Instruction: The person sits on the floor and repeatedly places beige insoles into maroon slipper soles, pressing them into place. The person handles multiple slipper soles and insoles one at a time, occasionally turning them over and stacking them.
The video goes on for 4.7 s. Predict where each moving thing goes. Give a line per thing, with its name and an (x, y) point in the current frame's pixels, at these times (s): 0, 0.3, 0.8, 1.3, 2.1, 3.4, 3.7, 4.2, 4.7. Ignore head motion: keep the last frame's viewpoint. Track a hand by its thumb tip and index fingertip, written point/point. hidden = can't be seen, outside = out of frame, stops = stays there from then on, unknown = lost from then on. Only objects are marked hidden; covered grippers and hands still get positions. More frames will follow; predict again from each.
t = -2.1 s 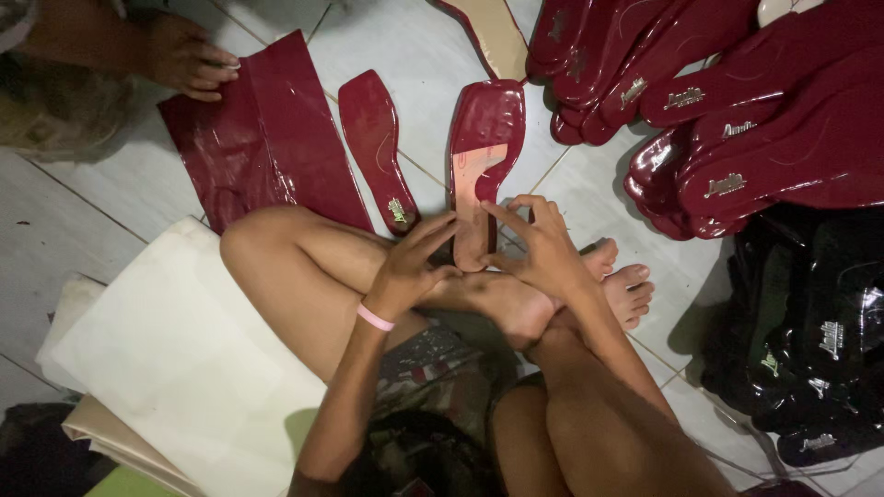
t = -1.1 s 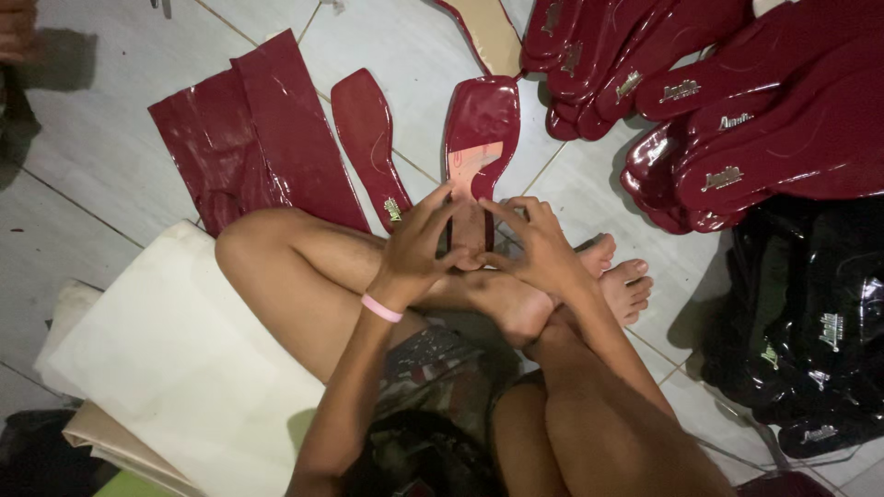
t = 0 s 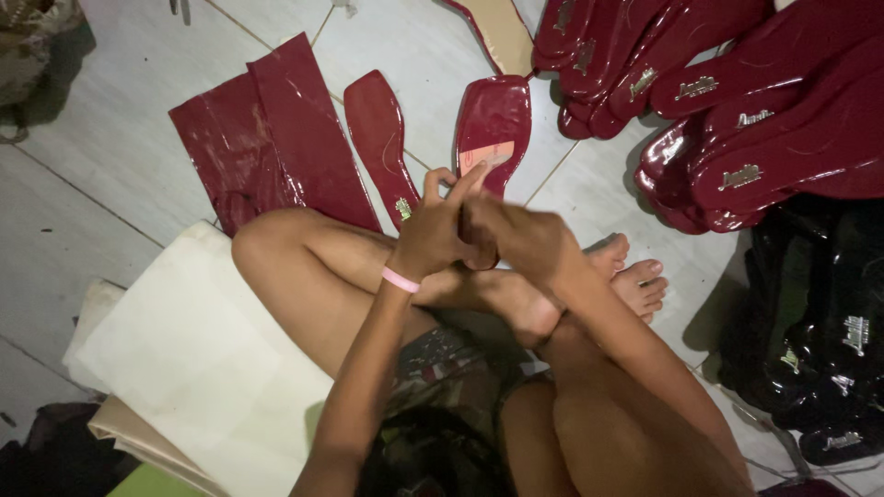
pink paper template: (479, 168) (480, 177) (447, 167) (393, 168) (484, 208) (470, 203) stops
thin marking pen: (537, 192) (540, 199) (541, 205) (561, 215) hidden hidden hidden hidden (538, 171)
glossy maroon insole: (490, 157) (490, 157) (457, 144) (395, 129) (405, 145) stops
left hand: (478, 257)/(481, 164) (490, 243)/(477, 163) (462, 197)/(431, 172) (422, 198)/(376, 169) (473, 277)/(462, 212) (466, 266)/(462, 216) (466, 265)/(462, 215) (471, 271)/(464, 218) (476, 242)/(467, 172)
right hand: (503, 223)/(486, 202) (582, 218)/(561, 199) (582, 205)/(564, 195) (607, 216)/(589, 215) (489, 237)/(504, 192) (482, 255)/(487, 202) (482, 253)/(487, 202) (483, 253)/(487, 201) (552, 182)/(536, 172)

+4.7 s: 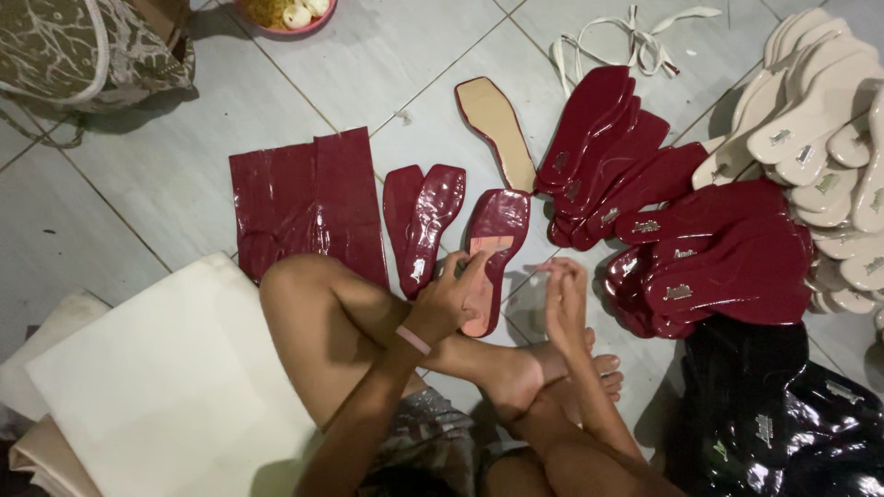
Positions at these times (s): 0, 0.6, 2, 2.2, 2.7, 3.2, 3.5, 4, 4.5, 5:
pink paper template: (481, 282) (481, 283) (457, 248) (413, 226) (486, 276) stops
thin marking pen: (536, 266) (508, 259) (532, 302) (536, 303) hidden hidden hidden hidden hidden (525, 270)
glossy maroon insole: (492, 257) (492, 257) (492, 252) (445, 223) (424, 225) stops
left hand: (478, 316)/(482, 256) (477, 318)/(480, 250) (465, 293)/(462, 266) (427, 262)/(408, 241) (495, 318)/(472, 270) (471, 336)/(469, 286) (465, 332)/(470, 287) (468, 329)/(471, 288) (468, 331)/(473, 289) (480, 316)/(475, 277)
right hand: (547, 277)/(535, 268) (522, 270)/(512, 250) (563, 304)/(552, 295) (568, 306)/(558, 296) (512, 321)/(521, 291) (487, 333)/(497, 283) (484, 330)/(495, 279) (484, 329)/(493, 278) (483, 329)/(494, 277) (529, 282)/(527, 270)

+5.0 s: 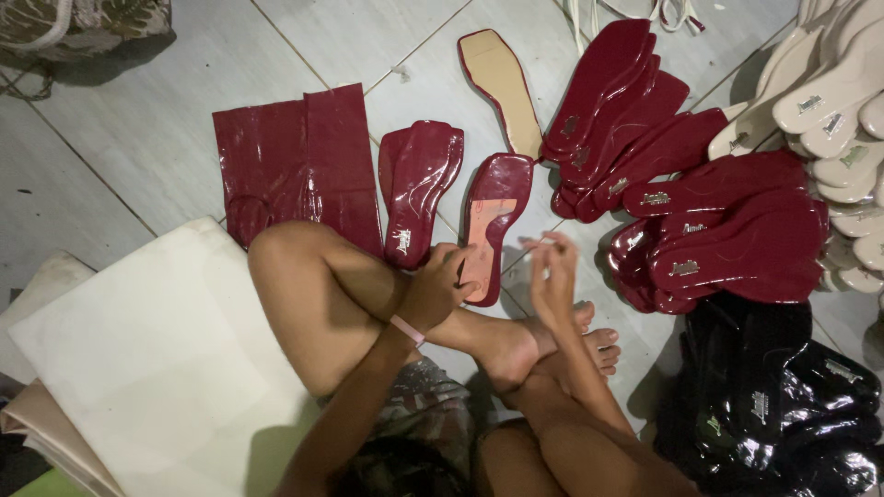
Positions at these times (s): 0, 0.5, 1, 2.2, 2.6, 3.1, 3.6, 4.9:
thin marking pen: (526, 242) (517, 219) (521, 247) hidden hidden hidden hidden (507, 224)
left hand: (478, 288)/(474, 248) (478, 288)/(474, 247) (480, 281)/(470, 249) (469, 305)/(470, 261) (467, 306)/(469, 261) (467, 305)/(471, 262) (465, 306)/(469, 264) (477, 287)/(482, 226)
right hand: (531, 254)/(528, 242) (528, 228)/(524, 215) (544, 273)/(533, 255) (487, 304)/(499, 257) (485, 309)/(495, 261) (482, 307)/(495, 264) (480, 309)/(498, 257) (521, 237)/(517, 221)

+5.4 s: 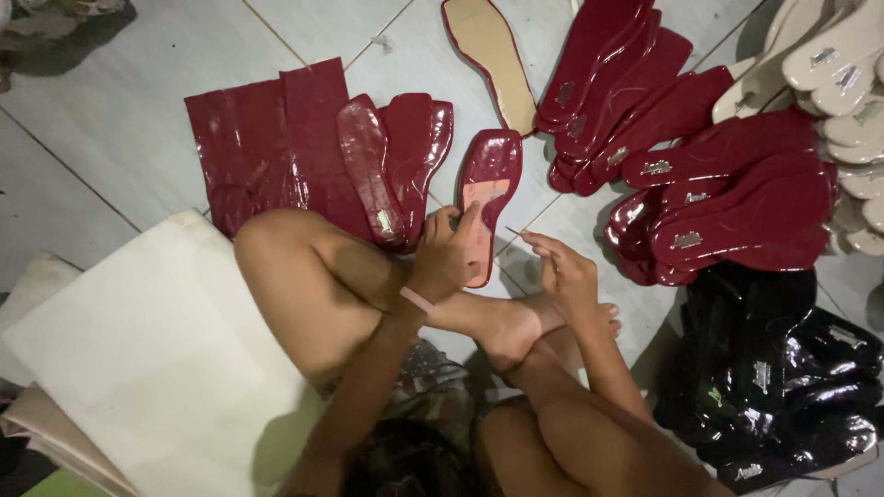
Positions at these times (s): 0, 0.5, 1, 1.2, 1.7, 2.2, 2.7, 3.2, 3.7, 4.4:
pink paper template: (478, 229) (405, 196) (468, 217) (479, 223) (475, 228) (474, 230) (475, 229) (474, 227) (477, 227) (475, 217)
thin marking pen: (515, 232) (534, 237) (531, 242) hidden hidden hidden hidden hidden (510, 202) (518, 225)
glossy maroon insole: (486, 202) (435, 173) (379, 166) stops
left hand: (479, 264)/(478, 202) (431, 229)/(411, 207) (476, 241)/(446, 206) (469, 255)/(447, 215) (462, 287)/(466, 231) (461, 286)/(466, 234) (463, 286)/(469, 233) (466, 270)/(466, 232) (465, 268)/(471, 215) (488, 260)/(474, 211)
right hand: (544, 251)/(531, 236) (564, 246)/(552, 236) (550, 245)/(540, 243) (509, 258)/(511, 230) (483, 290)/(489, 234) (479, 290)/(488, 231) (476, 290)/(488, 229) (488, 272)/(502, 230) (526, 215)/(518, 199) (550, 242)/(535, 227)

